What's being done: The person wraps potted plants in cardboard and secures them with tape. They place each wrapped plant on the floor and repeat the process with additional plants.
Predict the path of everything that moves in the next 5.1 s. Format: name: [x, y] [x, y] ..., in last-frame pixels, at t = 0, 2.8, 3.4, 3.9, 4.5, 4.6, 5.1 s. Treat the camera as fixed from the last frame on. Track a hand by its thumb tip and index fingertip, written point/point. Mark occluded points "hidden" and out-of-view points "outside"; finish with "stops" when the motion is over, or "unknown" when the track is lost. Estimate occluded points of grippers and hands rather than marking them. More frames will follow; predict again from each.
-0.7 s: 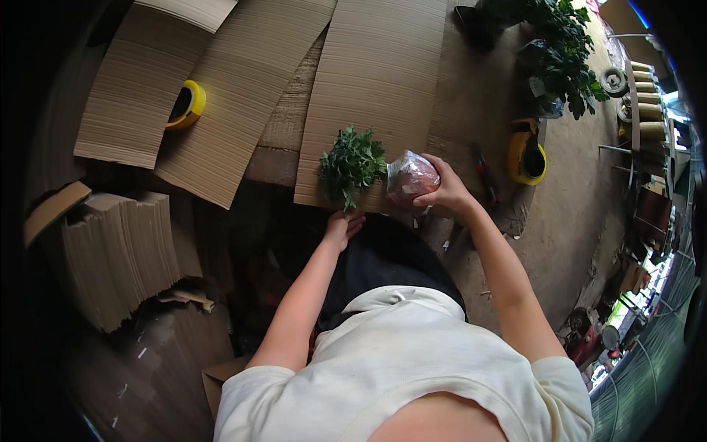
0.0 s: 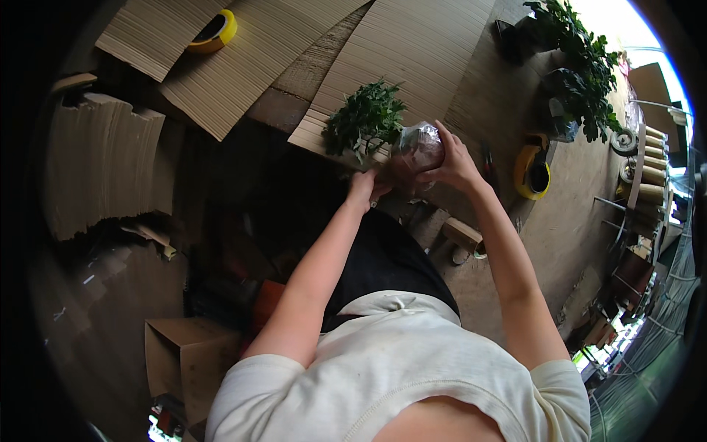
leafy plant in plastic-wrapped pot: [389, 135] [423, 111] [426, 109] [411, 137] [405, 118] [407, 114] [385, 75]
corrugated cardboard wrapping sheet: [398, 66] [428, 37] [420, 33] [408, 52] [396, 60] [392, 62] [370, 88]
left hand: [378, 165]/[384, 169] [414, 127]/[428, 95] [423, 124]/[427, 103] [401, 153]/[407, 131] [408, 131]/[395, 121] [412, 121]/[398, 113] [415, 131]/[426, 95]

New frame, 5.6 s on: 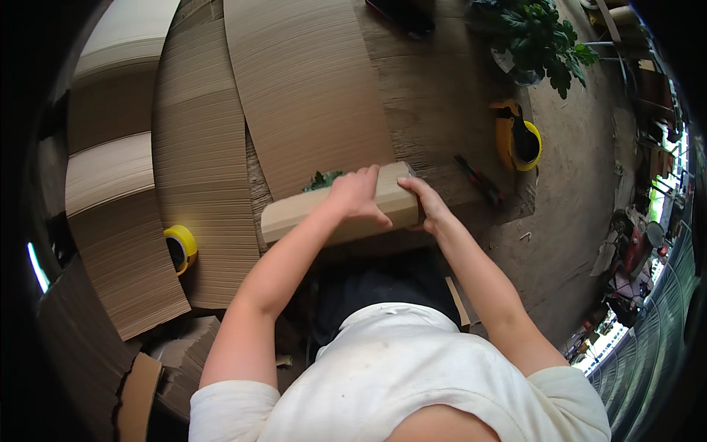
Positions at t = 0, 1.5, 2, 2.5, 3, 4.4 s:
corrugated cardboard wrapping sheet: [329, 208] [334, 214] [335, 207] [325, 198] [324, 194] [325, 203]
left hand: [385, 227]/[373, 171] [371, 236]/[358, 176] [366, 215]/[367, 159] [377, 217]/[371, 155] [386, 210]/[376, 149] [373, 175]/[365, 166]
right hand: [402, 181]/[395, 184] [392, 165]/[393, 171] [390, 147]/[394, 149] [385, 161]/[387, 154] [387, 153]/[384, 150] [382, 174]/[384, 159]

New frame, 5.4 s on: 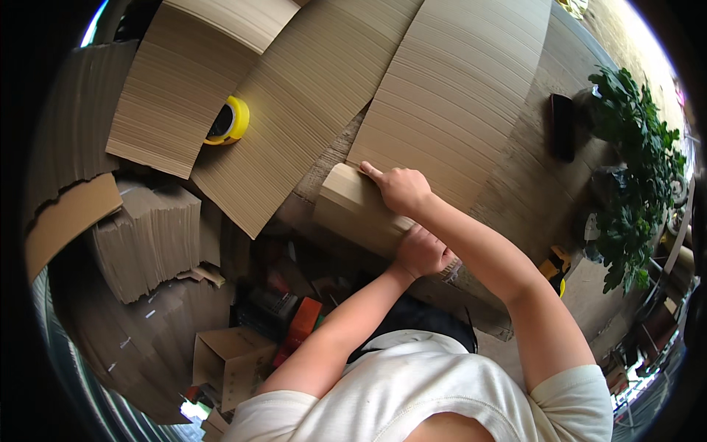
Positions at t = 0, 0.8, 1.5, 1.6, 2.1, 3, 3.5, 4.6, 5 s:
corrugated cardboard wrapping sheet: [381, 219] [389, 222] [385, 219] [387, 217] [384, 218] [373, 254] [394, 245] [423, 226] [408, 226]
corrugated cardboard offcut: [453, 94] [453, 94] [411, 64] [397, 53] [420, 60] stops
red and black utility knife: hidden [506, 243] [523, 242] stops
yellow tape dispenser: [555, 271] [555, 271] [555, 271] [555, 271] [555, 271] [555, 271] [555, 271] [550, 287] [537, 295]
left hand: [449, 249]/[444, 242] [436, 232]/[445, 220] [440, 235]/[446, 223] [442, 236]/[448, 223] [436, 241]/[446, 226] [391, 282]/[428, 241] [408, 272]/[456, 228] [443, 228]/[457, 213] [452, 233]/[464, 221]
right hand: [387, 184]/[365, 163] [505, 244]/[495, 224] [446, 146]/[446, 164] [396, 127]/[400, 149] [444, 208]/[440, 208] [422, 267]/[434, 260] [458, 246]/[451, 242] [517, 279]/[543, 286] [537, 314]/[558, 292]

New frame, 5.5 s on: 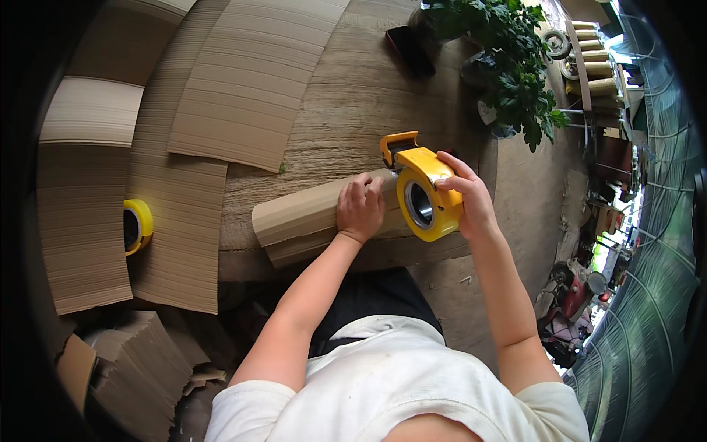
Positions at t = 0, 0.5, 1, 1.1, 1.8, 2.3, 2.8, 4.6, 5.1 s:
corrugated cardboard wrapping sheet: [323, 219] [321, 220] [320, 219] [318, 218] [316, 211] [324, 213] [319, 203] [332, 144] [334, 146]
yellow tape dispenser: [424, 190] [421, 193] [426, 192] [425, 202] [410, 241] [412, 258] [412, 244] [402, 202] [402, 204]
left hand: [377, 194]/[380, 178] [379, 196]/[394, 176] [381, 196]/[385, 181] [379, 196]/[382, 180] [381, 197]/[395, 181] [381, 193]/[395, 183] [380, 186]/[399, 181] [359, 154]/[362, 113] [362, 143]/[367, 114]
right hand: [441, 182]/[438, 154] [436, 173]/[431, 154] [427, 192]/[431, 157] [431, 208]/[431, 169] [404, 268]/[425, 230] [395, 278]/[414, 242] [393, 266]/[412, 233] [382, 230]/[401, 192] [384, 236]/[415, 199]

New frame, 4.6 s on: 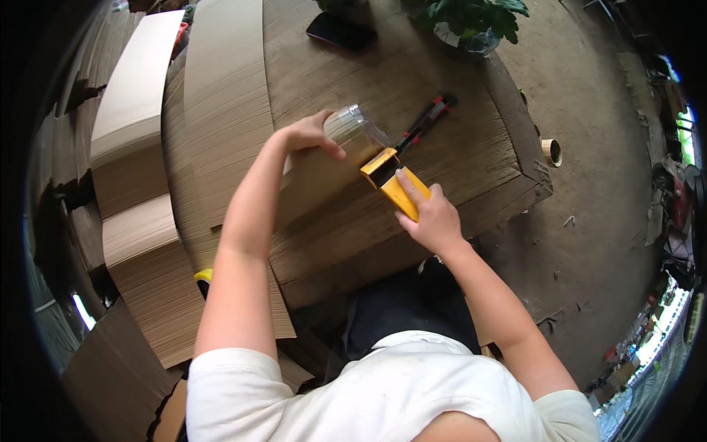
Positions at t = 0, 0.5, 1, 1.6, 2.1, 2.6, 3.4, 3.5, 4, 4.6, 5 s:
corrugated cardboard wrapping sheet: [318, 160] [324, 159] [319, 164] [307, 162] [313, 175] [288, 150] [287, 151] [290, 156] [314, 227] [297, 223] [303, 226]
yellow tape dispenser: [399, 185] [403, 188] [403, 188] [387, 159] [403, 183] [360, 126] [352, 109] [359, 113] [361, 191] [386, 233] [415, 280]
left hand: [341, 157]/[337, 114] [339, 145]/[345, 111] [342, 148]/[345, 111] [332, 150]/[313, 93] [350, 166]/[343, 105] [322, 178]/[292, 120] [242, 199]/[260, 201] [244, 207]/[263, 207] [307, 233]/[264, 222] [337, 202]/[319, 177] [350, 213]/[315, 174]
right hand: [406, 218]/[401, 172] [407, 225]/[420, 173] [398, 218]/[425, 195] [395, 198]/[394, 152] [407, 217]/[405, 171] [374, 166]/[366, 114] [369, 148]/[358, 96] [375, 153]/[364, 102] [374, 226]/[363, 180] [392, 267]/[391, 226] [417, 306]/[419, 275]

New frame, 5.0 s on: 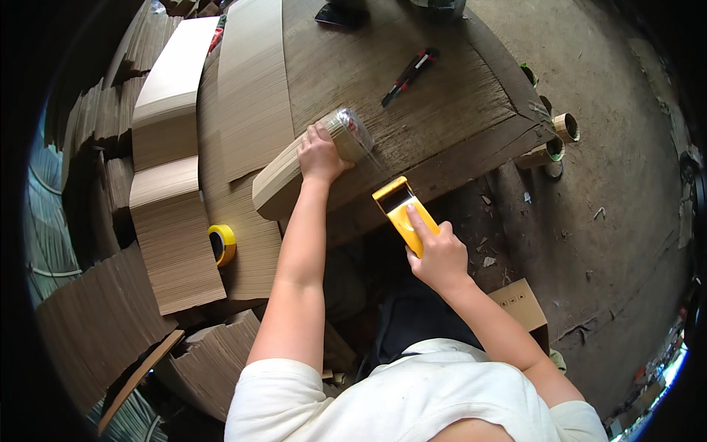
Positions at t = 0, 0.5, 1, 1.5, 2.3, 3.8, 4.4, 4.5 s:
corrugated cardboard wrapping sheet: [304, 171] [299, 140] [273, 120] [281, 119] [290, 116] [298, 105] [294, 102] [300, 116]
yellow tape dispenser: [405, 214] [374, 147] [330, 89] [362, 142] [356, 104] [372, 138] [350, 101] [362, 114]
left hand: [350, 163]/[316, 123] [328, 130]/[321, 98] [324, 122]/[307, 73] [321, 116]/[306, 71] [307, 99]/[308, 69] [302, 107]/[303, 71] [292, 81]/[311, 71] [300, 97]/[317, 85]
right hand: [410, 250]/[408, 205] [379, 176]/[374, 137] [332, 123]/[338, 81] [369, 181]/[364, 131] [362, 136]/[357, 98] [373, 166]/[373, 132] [347, 128]/[350, 97] [360, 146]/[360, 110]

